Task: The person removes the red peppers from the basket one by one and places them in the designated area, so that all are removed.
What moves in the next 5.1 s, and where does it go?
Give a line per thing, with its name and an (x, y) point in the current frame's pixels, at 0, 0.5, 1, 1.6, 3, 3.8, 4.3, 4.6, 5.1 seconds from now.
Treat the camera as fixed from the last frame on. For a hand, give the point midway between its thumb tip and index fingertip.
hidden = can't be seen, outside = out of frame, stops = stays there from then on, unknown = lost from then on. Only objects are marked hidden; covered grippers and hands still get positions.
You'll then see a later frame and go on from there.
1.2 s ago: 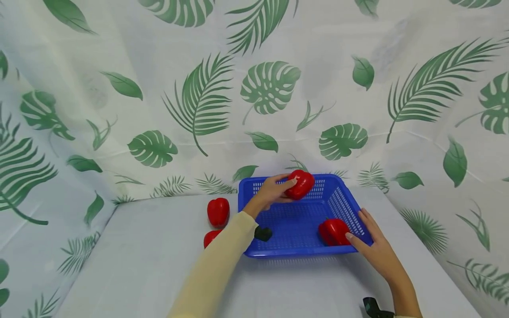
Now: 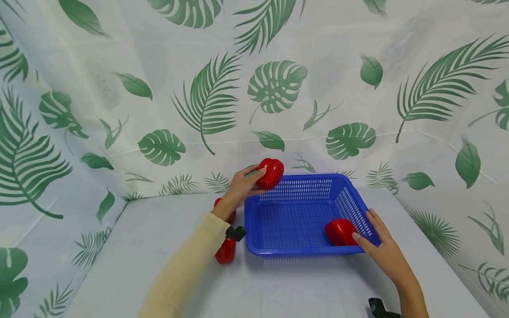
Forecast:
red bell pepper: (270, 173) (252, 173) (233, 176) (210, 184) (196, 208) (197, 213) stops
left hand: (271, 168) (254, 168) (235, 172) (211, 180) (196, 207) (190, 200) (204, 178) (223, 169) (257, 170)

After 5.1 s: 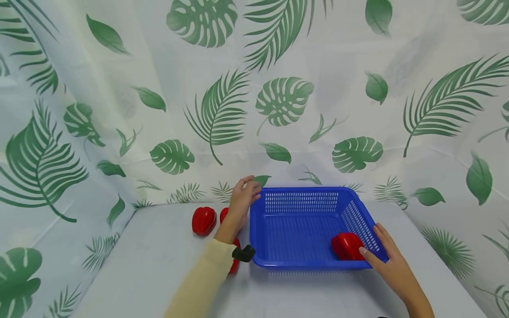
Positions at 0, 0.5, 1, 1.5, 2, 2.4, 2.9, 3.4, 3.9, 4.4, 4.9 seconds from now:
red bell pepper: (348, 246) (348, 246) (348, 246) (348, 246) (348, 246) (348, 246) (348, 246) (349, 246) (351, 247) (348, 240) (342, 235)
left hand: (263, 179) (287, 183) (301, 183) (312, 187) (331, 198) (340, 203) (351, 212) (363, 232) (365, 238) (359, 228) (352, 223)

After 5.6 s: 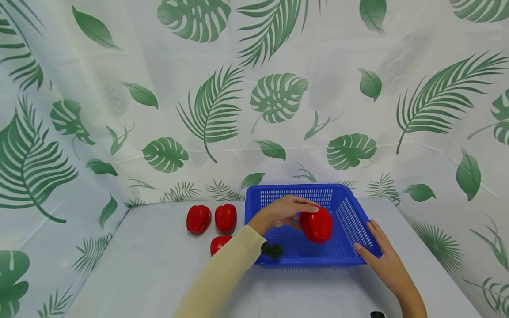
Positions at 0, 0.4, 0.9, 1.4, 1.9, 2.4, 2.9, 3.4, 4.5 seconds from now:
red bell pepper: (317, 224) (301, 217) (288, 214) (268, 211) (247, 211) (233, 212) (215, 216) (194, 224) (187, 247)
left hand: (326, 210) (311, 204) (297, 200) (276, 196) (255, 195) (242, 196) (222, 199) (200, 207) (192, 230)

